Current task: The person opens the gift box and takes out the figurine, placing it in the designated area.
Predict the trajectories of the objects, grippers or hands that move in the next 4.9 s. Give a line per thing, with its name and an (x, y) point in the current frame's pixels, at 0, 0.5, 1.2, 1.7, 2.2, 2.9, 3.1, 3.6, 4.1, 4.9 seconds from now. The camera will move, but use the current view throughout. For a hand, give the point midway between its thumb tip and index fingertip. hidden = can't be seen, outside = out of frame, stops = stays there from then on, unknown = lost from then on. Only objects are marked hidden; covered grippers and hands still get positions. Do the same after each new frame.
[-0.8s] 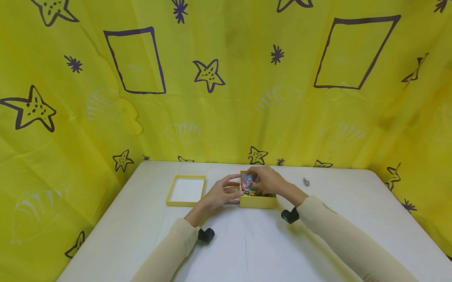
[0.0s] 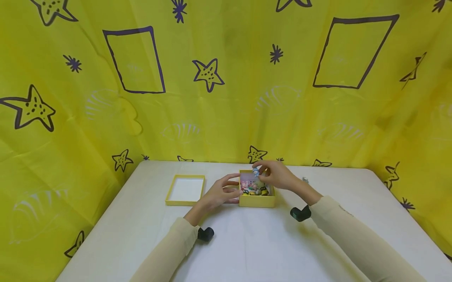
small blue figurine: (256, 172) (261, 172) (274, 171) (282, 171) (290, 171) (295, 172) (297, 172) (299, 173) (299, 178) (300, 181)
right hand: (259, 174) (264, 174) (277, 172) (286, 172) (294, 173) (300, 173) (300, 174) (303, 175) (303, 179) (304, 182)

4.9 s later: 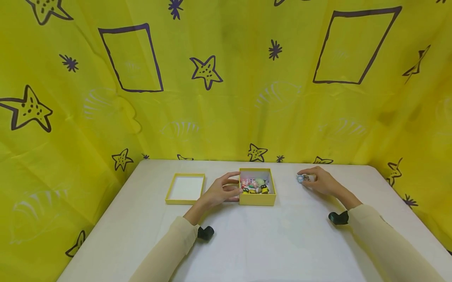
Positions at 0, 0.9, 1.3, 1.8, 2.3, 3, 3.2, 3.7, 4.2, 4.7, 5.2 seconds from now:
right hand: (304, 180) (304, 179) (304, 179) (304, 179) (303, 175) (297, 168) (294, 163) (284, 159) (272, 161) (263, 168) (256, 176)

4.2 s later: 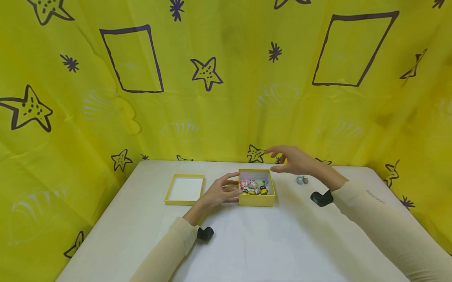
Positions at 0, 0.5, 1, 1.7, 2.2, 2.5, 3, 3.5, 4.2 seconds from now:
right hand: (271, 162) (263, 169) (256, 177) (252, 183) (251, 183) (252, 186) stops

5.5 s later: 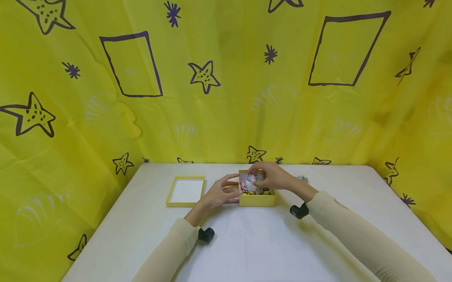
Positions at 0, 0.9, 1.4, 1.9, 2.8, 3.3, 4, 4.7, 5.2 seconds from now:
pink and green figurine: (252, 179) (262, 176) (275, 174) (290, 173) (312, 179) (314, 184) (312, 187) stops
right hand: (254, 180) (264, 178) (277, 176) (292, 176) (315, 181) (316, 185) (315, 188) stops

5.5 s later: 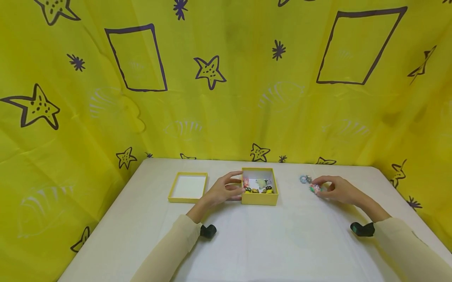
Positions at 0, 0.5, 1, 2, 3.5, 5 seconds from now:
right hand: (318, 189) (318, 190) (319, 188) (308, 178) (269, 166) (262, 184)

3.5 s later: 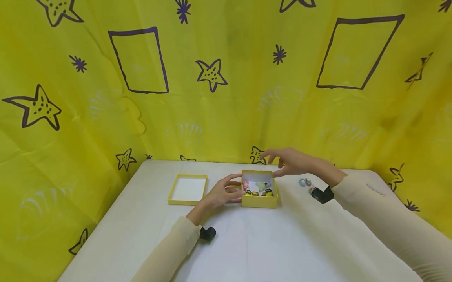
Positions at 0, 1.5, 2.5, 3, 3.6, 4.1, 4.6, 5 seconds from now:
pale green figurine: (261, 186) (261, 186) (262, 183) (262, 182) (261, 178) (260, 176) (261, 173) (262, 171)
right hand: (270, 169) (262, 187) (263, 187) (263, 185) (263, 181) (261, 178) (263, 175) (264, 174)

